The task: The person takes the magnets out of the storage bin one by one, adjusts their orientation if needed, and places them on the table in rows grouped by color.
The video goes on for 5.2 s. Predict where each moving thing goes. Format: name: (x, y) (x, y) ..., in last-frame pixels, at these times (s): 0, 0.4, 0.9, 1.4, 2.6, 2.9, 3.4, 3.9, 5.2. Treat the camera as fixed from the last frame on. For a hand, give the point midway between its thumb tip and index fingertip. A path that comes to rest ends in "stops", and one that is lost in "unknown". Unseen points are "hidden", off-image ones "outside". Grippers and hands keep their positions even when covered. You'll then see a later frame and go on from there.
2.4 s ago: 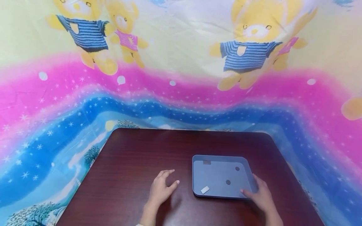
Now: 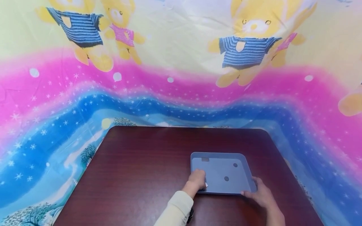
rectangular silver magnet: (205, 185) (210, 180) (209, 178) (210, 177) (210, 179) (210, 178) (206, 178) (200, 175) (182, 164)
left hand: (206, 186) (211, 181) (211, 180) (211, 181) (213, 181) (213, 180) (208, 180) (203, 177) (184, 165)

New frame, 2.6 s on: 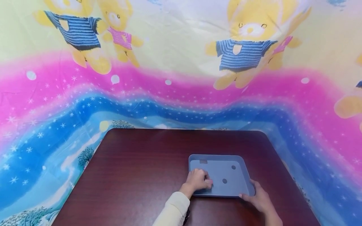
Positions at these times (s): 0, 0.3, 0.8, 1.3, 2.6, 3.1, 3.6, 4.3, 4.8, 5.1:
rectangular silver magnet: (208, 181) (208, 180) (204, 181) (198, 177) (180, 166) (180, 163) stops
left hand: (211, 184) (211, 182) (206, 183) (201, 179) (182, 168) (181, 165) (181, 164) (188, 163) (200, 162) (205, 163)

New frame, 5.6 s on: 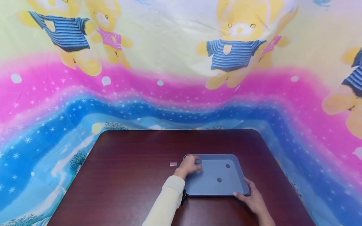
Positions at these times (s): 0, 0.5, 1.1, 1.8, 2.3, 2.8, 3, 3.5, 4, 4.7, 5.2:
rectangular silver magnet: (198, 161) (198, 161) (199, 162) (201, 167) (202, 168) (204, 170) (204, 170) (206, 169) (202, 172) (192, 170) (178, 169)
left hand: (203, 165) (203, 166) (201, 168) (203, 168) (204, 169) (205, 172) (207, 172) (209, 171) (205, 174) (195, 173) (180, 171)

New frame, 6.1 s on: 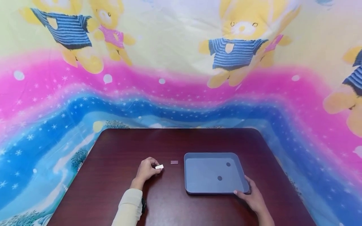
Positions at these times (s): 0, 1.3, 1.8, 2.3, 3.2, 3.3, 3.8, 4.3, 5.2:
rectangular silver magnet: (159, 167) (153, 164) stops
left hand: (161, 169) (153, 166) (152, 164) (162, 162) (188, 164) (191, 163) (205, 166) (212, 169) (220, 177)

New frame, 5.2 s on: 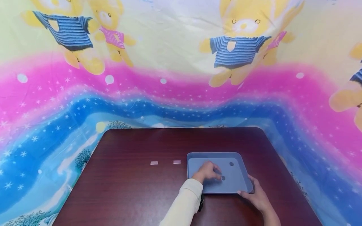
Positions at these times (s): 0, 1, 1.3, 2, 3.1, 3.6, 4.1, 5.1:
round gray magnet: (223, 178) (223, 182) (222, 182) (219, 176) (200, 178) (190, 179) (178, 179) (177, 182)
left hand: (223, 177) (227, 182) (225, 182) (223, 178) (204, 180) (194, 180) (181, 181) (181, 183)

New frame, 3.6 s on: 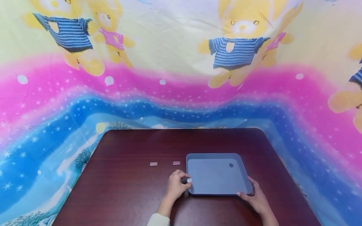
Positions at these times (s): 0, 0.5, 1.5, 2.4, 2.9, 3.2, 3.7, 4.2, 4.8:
round gray magnet: (189, 180) (177, 180) (177, 183) hidden hidden hidden (177, 183) stops
left hand: (193, 182) (180, 182) (180, 184) (192, 174) (205, 173) (209, 171) (219, 170) (224, 170) (232, 170)

